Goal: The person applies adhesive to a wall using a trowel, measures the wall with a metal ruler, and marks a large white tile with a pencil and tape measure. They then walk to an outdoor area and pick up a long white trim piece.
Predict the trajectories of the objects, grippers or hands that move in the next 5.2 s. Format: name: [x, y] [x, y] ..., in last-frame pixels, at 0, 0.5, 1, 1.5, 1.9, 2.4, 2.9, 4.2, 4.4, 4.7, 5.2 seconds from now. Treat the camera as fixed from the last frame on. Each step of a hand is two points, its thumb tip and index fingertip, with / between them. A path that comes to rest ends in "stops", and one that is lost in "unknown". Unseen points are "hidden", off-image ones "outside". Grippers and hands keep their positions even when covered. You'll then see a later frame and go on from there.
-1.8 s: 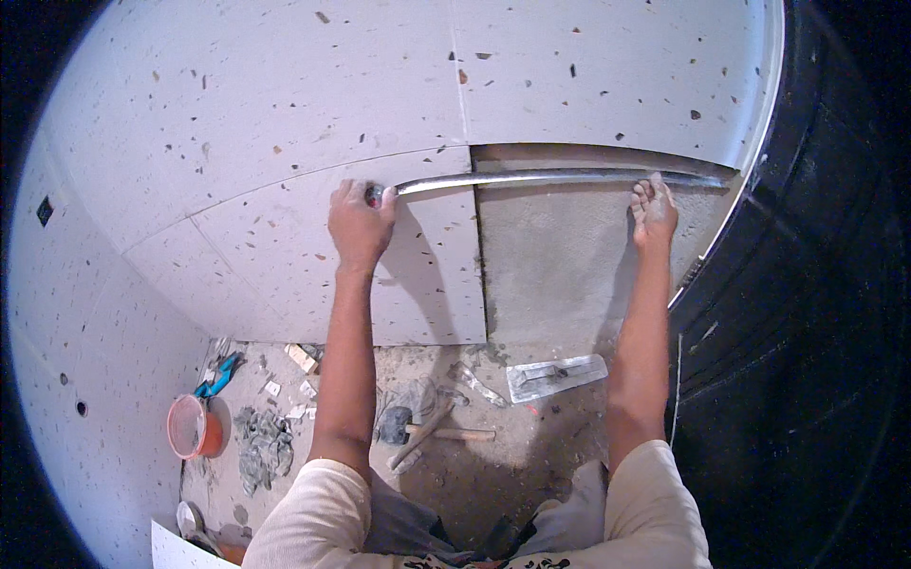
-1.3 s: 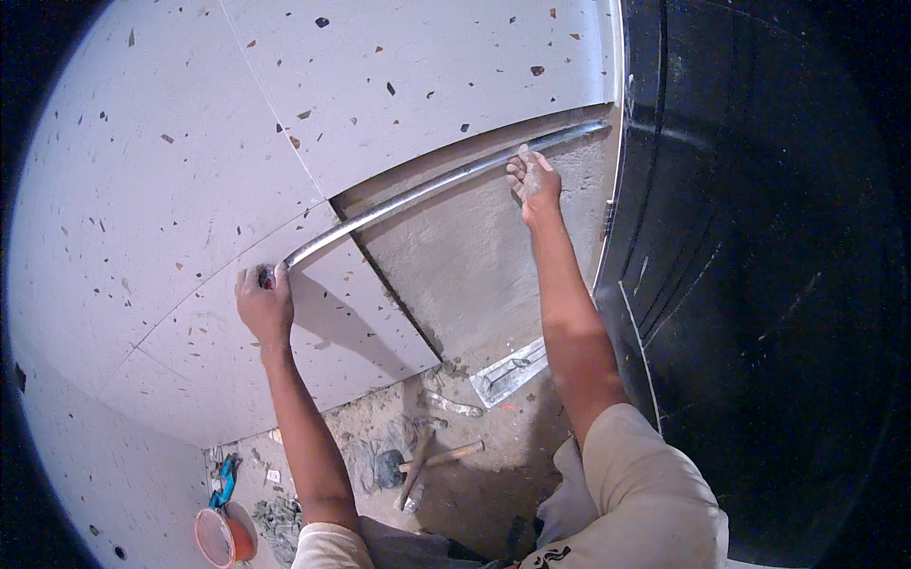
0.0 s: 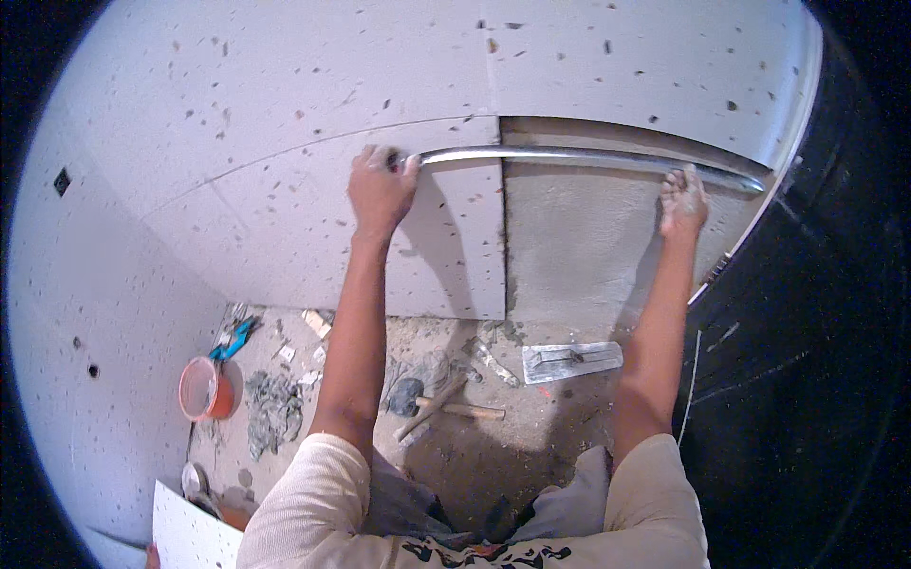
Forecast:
red and black tape measure: [396, 161] [361, 189] [226, 355] [325, 503] [327, 520] [331, 542] stops
large white speckled tile: [195, 533] [195, 533] [195, 533] [195, 533] [195, 533] [195, 533] outside [246, 484] [253, 464] [275, 446] [301, 445]
left hand: [418, 160]/[399, 160] [393, 209]/[362, 202] [270, 343]/[245, 348] [341, 495]/[335, 502] [327, 514]/[314, 515] outside unknown
right hand: [689, 169]/[688, 169] [669, 170]/[656, 159] [349, 350]/[348, 350] [372, 441]/[371, 436] [336, 440]/[336, 436] [272, 496]/[270, 490] [237, 519]/[245, 517] [333, 431]/[345, 433] [358, 420]/[366, 425] [400, 410]/[407, 415] [435, 407]/[447, 418]

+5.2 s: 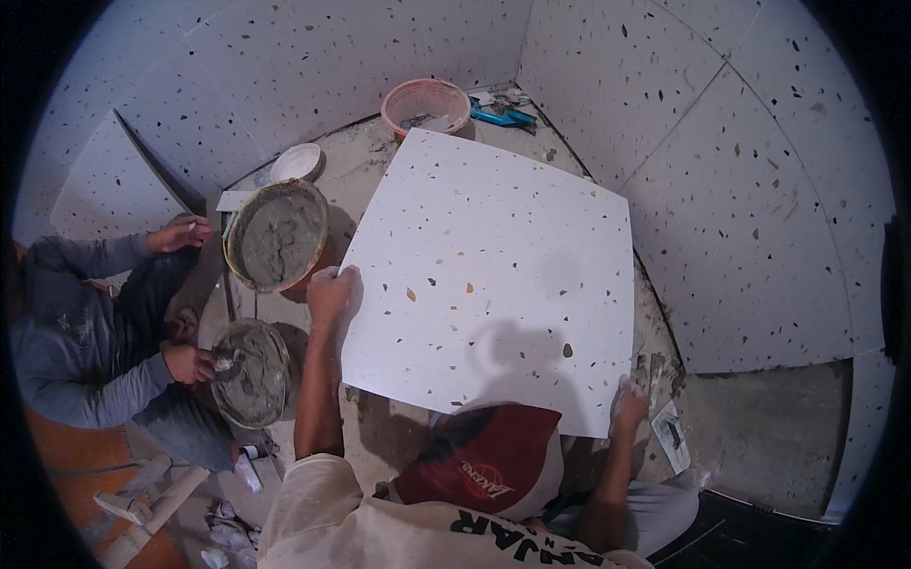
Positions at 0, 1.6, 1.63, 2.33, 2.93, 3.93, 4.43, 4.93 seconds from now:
red and black tape measure: [418, 375] [418, 375] [418, 375] [426, 374] [369, 339] [354, 231] stops
left hand: [349, 269]/[343, 274] [379, 291]/[359, 290] [379, 293]/[359, 289] [442, 380]/[414, 364] [382, 350]/[364, 341] [363, 242]/[341, 241] [363, 240]/[343, 240] [356, 230]/[336, 236]
right hand: [624, 377]/[619, 392] [598, 343]/[596, 353] [597, 343]/[595, 353] [603, 352]/[603, 360] [589, 352]/[593, 363] [461, 124]/[469, 115] [463, 121]/[469, 120] [532, 165]/[531, 164]

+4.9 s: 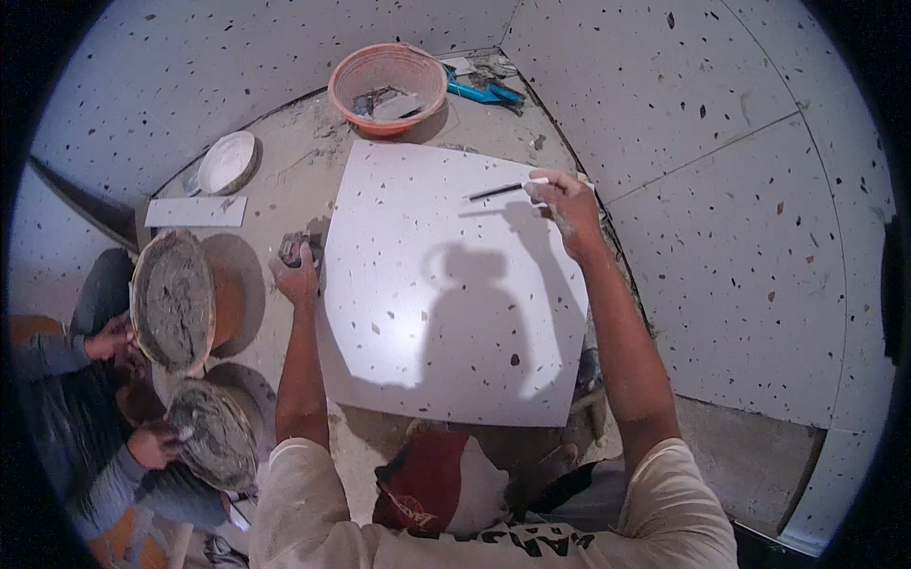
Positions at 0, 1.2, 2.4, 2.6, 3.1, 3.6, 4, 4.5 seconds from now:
red and black tape measure: [295, 252] [433, 309] [453, 318] [434, 321] [435, 300] [438, 296] [437, 298] [421, 308]
black marker pen with white cap: [508, 188] [493, 312] [582, 254] [594, 242] [507, 297] [517, 297] [504, 300] [484, 308]
left hand: [303, 245]/[280, 252] [468, 316]/[462, 315] [483, 324]/[468, 330] [459, 322]/[448, 331] [464, 302]/[466, 288] [467, 299]/[466, 285] [465, 301]/[464, 290] [445, 324]/[419, 280]
right hand: [533, 186]/[530, 181] [521, 314]/[515, 309] [550, 259]/[539, 267] [567, 259]/[568, 266] [520, 311]/[514, 293] [544, 305]/[537, 292] [536, 308]/[530, 299] [505, 320]/[508, 315]

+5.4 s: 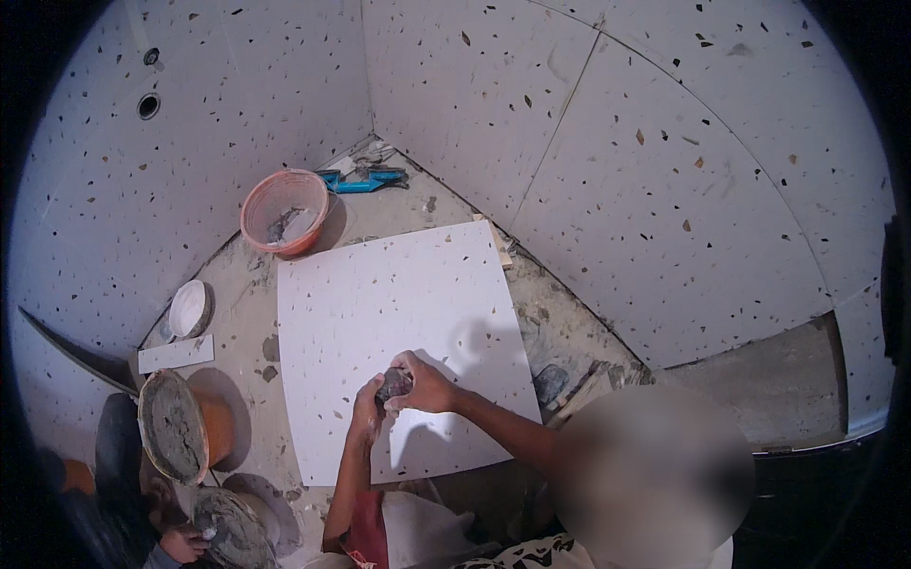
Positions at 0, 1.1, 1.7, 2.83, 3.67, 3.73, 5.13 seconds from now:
red and black tape measure: [394, 383] [419, 377] [428, 367] [491, 229] [487, 217] [490, 219] [406, 245]
left hand: [377, 373]/[395, 377] [398, 372]/[405, 366] [411, 365]/[409, 357] [279, 269]/[272, 268] [372, 247]/[366, 239] stops
right hand: [391, 402]/[395, 365] [413, 343]/[406, 360] [421, 344]/[415, 350] [483, 235]/[499, 225] [482, 226]/[500, 216] [483, 226]/[501, 215] [412, 262]/[415, 227]

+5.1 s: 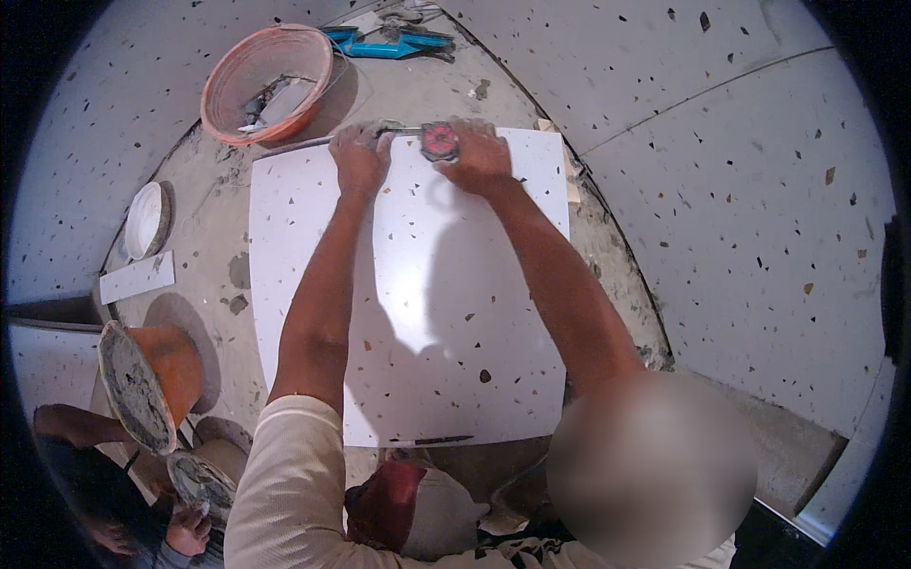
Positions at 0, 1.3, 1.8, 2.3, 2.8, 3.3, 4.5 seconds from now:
red and black tape measure: [440, 141] [582, 159] stops
black marker pen with white cap: [434, 440] [434, 440] [418, 448] [540, 245] [563, 152] [563, 143] [559, 142]
left hand: [388, 137]/[381, 127] [390, 135]/[383, 126] [389, 135]/[384, 124] [389, 135]/[382, 124] [385, 134]/[383, 125] [386, 134]/[383, 124] [488, 129]/[475, 123]
right hand: [445, 167]/[458, 118] [438, 433]/[430, 406] [441, 451]/[429, 435] [528, 255]/[521, 262] [530, 151]/[532, 145] [528, 144]/[529, 140] [526, 142]/[529, 135]

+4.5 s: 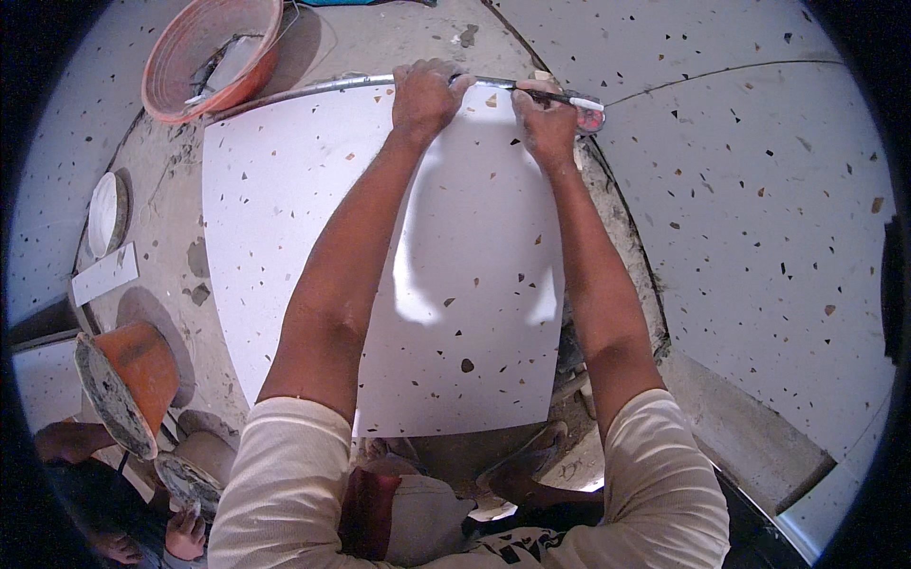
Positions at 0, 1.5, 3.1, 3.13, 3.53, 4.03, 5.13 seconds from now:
red and black tape measure: [589, 118] [585, 114] [585, 248] [582, 268] [562, 377] [562, 379] [570, 402]
black marker pen with white cap: [559, 98] [555, 98] [604, 264] [604, 285] [577, 394] hidden [580, 412]
left hand: [472, 80]/[457, 74] [472, 81]/[453, 72] [453, 244]/[459, 234] [455, 265]/[460, 256] [457, 379]/[460, 367] [460, 384]/[462, 380] [476, 402]/[472, 395]
right hand: [518, 96]/[522, 88] [518, 99]/[520, 91] [579, 243]/[585, 208] [583, 265]/[587, 232] [559, 385]/[564, 353] [563, 379]/[565, 354] [568, 410]/[572, 383]

